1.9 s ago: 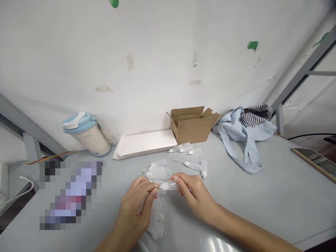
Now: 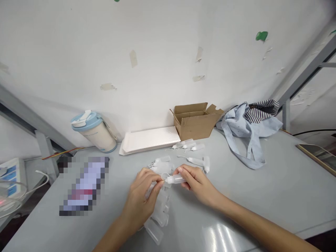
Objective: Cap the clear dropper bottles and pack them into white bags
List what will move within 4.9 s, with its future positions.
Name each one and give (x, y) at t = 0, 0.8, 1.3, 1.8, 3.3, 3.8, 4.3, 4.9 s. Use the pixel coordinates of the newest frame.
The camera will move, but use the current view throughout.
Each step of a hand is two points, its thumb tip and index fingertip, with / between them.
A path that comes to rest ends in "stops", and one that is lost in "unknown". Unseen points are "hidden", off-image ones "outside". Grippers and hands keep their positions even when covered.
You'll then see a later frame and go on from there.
clear dropper bottle: (175, 179) (175, 180) (174, 180) (170, 179) (162, 178) hidden hidden hidden
clear dropper bottle: (196, 162) (196, 162) (196, 162) (196, 162) (183, 164) (175, 181) stops
left hand: (160, 181)/(164, 184) (161, 182)/(164, 189) (161, 182)/(163, 186) (157, 179)/(157, 186) (151, 169)/(151, 166) (155, 172)/(157, 176) (158, 176)/(160, 184) (159, 177)/(160, 187)
right hand: (178, 168)/(175, 181) (178, 171)/(175, 179) (178, 171)/(175, 180) (178, 171)/(174, 175) (184, 164)/(178, 165) (176, 181)/(169, 181) (176, 180)/(167, 180) (175, 182)/(168, 184)

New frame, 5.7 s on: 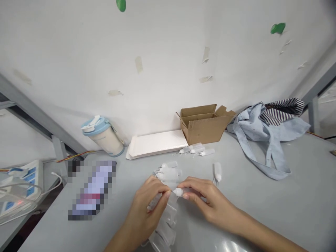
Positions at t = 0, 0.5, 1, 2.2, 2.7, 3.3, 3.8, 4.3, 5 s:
clear dropper bottle: (182, 193) (181, 189) (182, 192) (184, 192) (173, 175) (168, 174) (168, 174) hidden hidden
clear dropper bottle: (218, 172) (218, 172) (218, 172) (218, 172) (218, 172) (218, 171) (209, 172) (186, 187) (185, 189)
left hand: (169, 192)/(171, 201) (167, 190)/(169, 190) (168, 193)/(170, 199) (169, 194)/(174, 199) (155, 177)/(155, 190) (154, 176)/(152, 189) (150, 171)/(149, 180) (164, 192)/(169, 186) (168, 190)/(170, 200)
right hand: (184, 192)/(175, 193) (185, 191)/(176, 188) (185, 195)/(175, 190) (192, 192)/(180, 195) (190, 187)/(183, 188) (226, 166)/(212, 165) (210, 175)/(206, 174) (188, 191)/(182, 185) (189, 191)/(183, 186)

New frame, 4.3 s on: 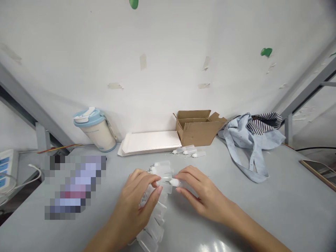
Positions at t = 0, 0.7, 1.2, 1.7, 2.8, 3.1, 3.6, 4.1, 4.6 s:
clear dropper bottle: (178, 183) (178, 185) (177, 188) (176, 190) (177, 191) (176, 192) (177, 192) (175, 188) (163, 171)
left hand: (157, 188)/(162, 182) (161, 186)/(162, 196) (159, 185)/(159, 199) (161, 187)/(162, 199) (162, 191)/(165, 199) (162, 193)/(167, 199) (164, 194)/(167, 204) (162, 192)/(165, 195) (148, 172)/(148, 180)
right hand: (180, 188)/(174, 182) (181, 188)/(176, 182) (179, 193)/(174, 185) (180, 195)/(173, 188) (180, 193)/(173, 188) (179, 197)/(172, 189) (183, 190)/(173, 190) (181, 189)/(171, 185) (195, 159)/(191, 153)

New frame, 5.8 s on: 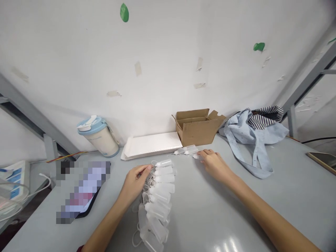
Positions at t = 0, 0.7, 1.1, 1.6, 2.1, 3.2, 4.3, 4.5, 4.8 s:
clear dropper bottle: (199, 156) (182, 170) (181, 174) (178, 179) (177, 181) (176, 184) (175, 187) stops
left hand: (152, 166)/(155, 167) (153, 172)/(155, 167) (159, 181)/(163, 189) (158, 180)/(160, 194) (157, 180)/(155, 197) (159, 183)/(157, 199) (159, 183)/(161, 198) (157, 180)/(162, 192) (161, 184)/(161, 196)
right hand: (205, 159)/(197, 157) (186, 171)/(180, 166) (186, 177)/(179, 171) (184, 183)/(176, 176) (183, 185)/(175, 177) (186, 187)/(175, 181) (185, 193)/(174, 185) (186, 190)/(175, 183) (185, 192)/(173, 185)

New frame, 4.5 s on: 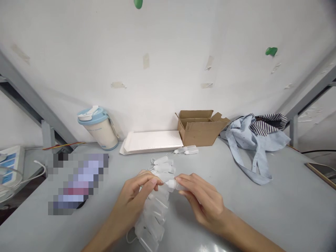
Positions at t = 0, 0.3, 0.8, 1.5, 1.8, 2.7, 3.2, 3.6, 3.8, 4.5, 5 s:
clear dropper bottle: (175, 184) (175, 186) (173, 184) (172, 180) (169, 172) (164, 168) (164, 168) (164, 168) (164, 168) hidden hidden
clear dropper bottle: (192, 151) (192, 151) (192, 151) (192, 151) (192, 151) (192, 151) (192, 151) (192, 151) (191, 152) (191, 161) (181, 176)
left hand: (157, 177)/(161, 190) (161, 182)/(160, 194) (159, 179)/(159, 190) (158, 177)/(159, 185) (154, 171)/(156, 178) (151, 165)/(157, 161) (151, 167)/(158, 161) (144, 163)/(150, 161) (141, 162)/(148, 161) (152, 173)/(157, 168) (161, 181)/(164, 182)
right hand: (186, 191)/(176, 182) (185, 192)/(175, 184) (184, 190)/(174, 181) (182, 188)/(175, 178) (184, 178)/(177, 171) (176, 174)/(172, 159) (179, 173)/(173, 157) (193, 159)/(187, 149) (195, 158)/(188, 152) (189, 162)/(187, 162) (182, 181)/(176, 176)

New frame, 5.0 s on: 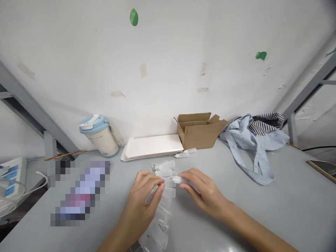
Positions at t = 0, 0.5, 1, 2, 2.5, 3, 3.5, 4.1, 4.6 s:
clear dropper bottle: (181, 181) (179, 187) (180, 188) (179, 187) (178, 189) (178, 192) (178, 189) (179, 194) (178, 193)
left hand: (163, 186)/(166, 187) (163, 187)/(170, 194) (162, 186)/(167, 197) (162, 186)/(167, 197) (163, 187)/(167, 198) (164, 194)/(170, 204) (166, 194)/(170, 191) (166, 195)/(171, 200) (166, 193)/(168, 195)
right hand: (184, 185)/(178, 180) (182, 192)/(175, 186) (182, 192)/(175, 187) (182, 192)/(175, 188) (182, 192)/(175, 189) (182, 196)/(174, 193) (183, 194)/(175, 191) (182, 198)/(176, 195) (180, 193)/(175, 194)

